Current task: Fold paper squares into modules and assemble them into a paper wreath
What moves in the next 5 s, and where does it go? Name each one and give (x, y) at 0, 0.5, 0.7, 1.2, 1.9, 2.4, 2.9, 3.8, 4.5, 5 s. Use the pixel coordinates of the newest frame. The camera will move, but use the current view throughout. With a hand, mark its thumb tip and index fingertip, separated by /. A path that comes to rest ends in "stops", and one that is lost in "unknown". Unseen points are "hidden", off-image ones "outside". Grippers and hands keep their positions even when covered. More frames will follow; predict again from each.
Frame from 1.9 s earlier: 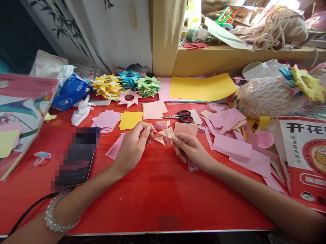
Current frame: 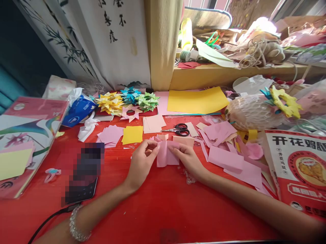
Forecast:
pink paper square folded into a module: (168, 153) (178, 146) (180, 148) (182, 148) (177, 152) (176, 151) (178, 148) (176, 151) stops
left hand: (159, 146)/(159, 146) (169, 150)/(176, 145) (170, 156)/(179, 151) (171, 156)/(181, 151) (170, 144)/(169, 148) (170, 143)/(167, 150) (171, 146)/(167, 152) (165, 141)/(167, 148) (167, 141)/(166, 148) (169, 144)/(167, 150)
right hand: (170, 146)/(164, 150) (177, 139)/(174, 145) (176, 140)/(176, 147) (177, 140)/(177, 147) (171, 148)/(171, 144) (171, 147)/(172, 149) (175, 143)/(179, 149) (178, 143)/(169, 139) (177, 144)/(168, 142) (174, 143)/(171, 150)

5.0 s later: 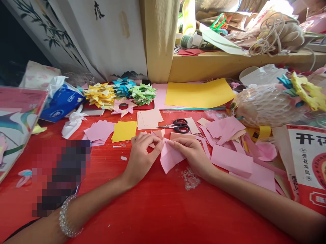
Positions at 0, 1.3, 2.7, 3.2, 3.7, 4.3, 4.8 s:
pink paper square folded into a module: (171, 155) (170, 153) (171, 155) (172, 155) (171, 155) (172, 144) (169, 149)
right hand: (170, 142)/(166, 150) (170, 141)/(182, 151) (171, 141)/(182, 151) (173, 138)/(180, 149) (172, 139)/(176, 148) (177, 137)/(173, 142) (177, 144)/(166, 138)

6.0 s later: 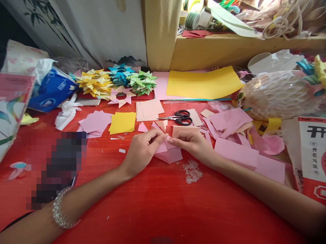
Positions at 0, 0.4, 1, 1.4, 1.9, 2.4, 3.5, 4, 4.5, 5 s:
pink paper square folded into a module: (169, 150) (170, 150) (167, 130) (174, 129) (170, 134) (170, 139) (170, 134) (166, 134) (169, 134) (168, 137)
left hand: (167, 136)/(167, 142) (166, 135)/(165, 142) (154, 124)/(154, 126) (167, 135)/(163, 138) (168, 134)/(164, 138) (163, 131)/(165, 129) (165, 133)/(164, 130) (159, 129)/(165, 124) (169, 138)/(167, 116) (161, 139)/(176, 131)
right hand: (168, 140)/(177, 149) (169, 140)/(177, 147) (180, 128)/(171, 133) (176, 130)/(175, 135) (176, 129)/(175, 136) (178, 129)/(172, 126) (177, 130)/(170, 124) (176, 136)/(166, 131) (174, 137)/(165, 131) (171, 139)/(173, 129)

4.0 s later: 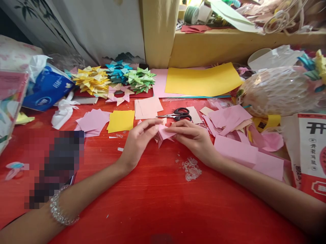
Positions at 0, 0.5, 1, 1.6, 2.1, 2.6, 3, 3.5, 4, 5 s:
pink paper square folded into a module: (165, 132) (168, 132) (167, 135) (170, 138) (170, 138) (170, 137) (170, 137) (167, 132) (168, 130) (168, 134)
left hand: (158, 127)/(164, 122) (168, 136)/(166, 113) (160, 137)/(175, 129) (168, 134)/(171, 129) (170, 135)/(169, 134) (170, 138)/(169, 136) (172, 139)/(165, 145) (164, 132)/(161, 140) (162, 132)/(164, 137) (164, 133)/(169, 132)
right hand: (176, 134)/(165, 129) (173, 135)/(164, 129) (170, 137)/(172, 127) (174, 131)/(171, 132) (176, 128)/(173, 131) (175, 129)/(172, 133) (174, 131)/(172, 135) (174, 129)/(171, 132) (177, 125)/(175, 131) (176, 128)/(173, 126)

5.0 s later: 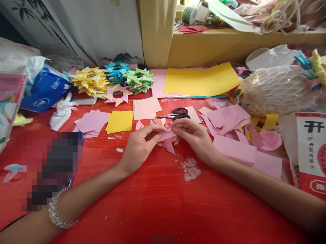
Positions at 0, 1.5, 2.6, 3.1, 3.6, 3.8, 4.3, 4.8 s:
left hand: (162, 134)/(168, 132) (167, 136)/(164, 132) (164, 133)/(163, 132) (168, 141)/(173, 130) (166, 133)/(165, 135) (164, 131)/(166, 132) (164, 132)/(166, 125) (169, 136)/(170, 135)
right hand: (174, 129)/(172, 127) (172, 132)/(174, 130) (168, 135)/(169, 142) (171, 135)/(168, 141) (163, 145)/(162, 139) (167, 141)/(162, 135) (173, 134)/(166, 133) (173, 132)/(171, 137)

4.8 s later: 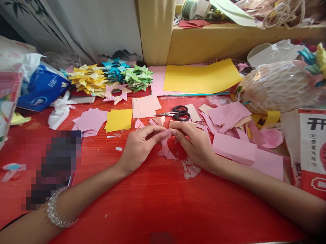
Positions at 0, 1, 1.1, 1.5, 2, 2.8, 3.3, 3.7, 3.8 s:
pink paper square folded into a module: (166, 134) (167, 139) (167, 139) (166, 138) (165, 134) (164, 134) (164, 138) (160, 140) (161, 141)
pink folded paper module: (166, 151) (166, 151) (166, 151) (166, 151) (166, 151) (166, 151) (167, 163) stops
left hand: (169, 134)/(170, 133) (169, 136)/(168, 134) (169, 135)/(167, 133) (171, 136)/(168, 134) (167, 134)/(164, 139) (167, 134)/(163, 140) (169, 136)/(166, 140) (165, 133)/(165, 138) (165, 133)/(165, 137)
right hand: (172, 130)/(170, 135) (172, 130)/(172, 134) (171, 130)/(171, 133) (171, 131)/(172, 137) (163, 141)/(164, 144) (164, 142)/(165, 148) (164, 145)/(166, 154) (165, 146)/(167, 154) (165, 146)/(170, 154)

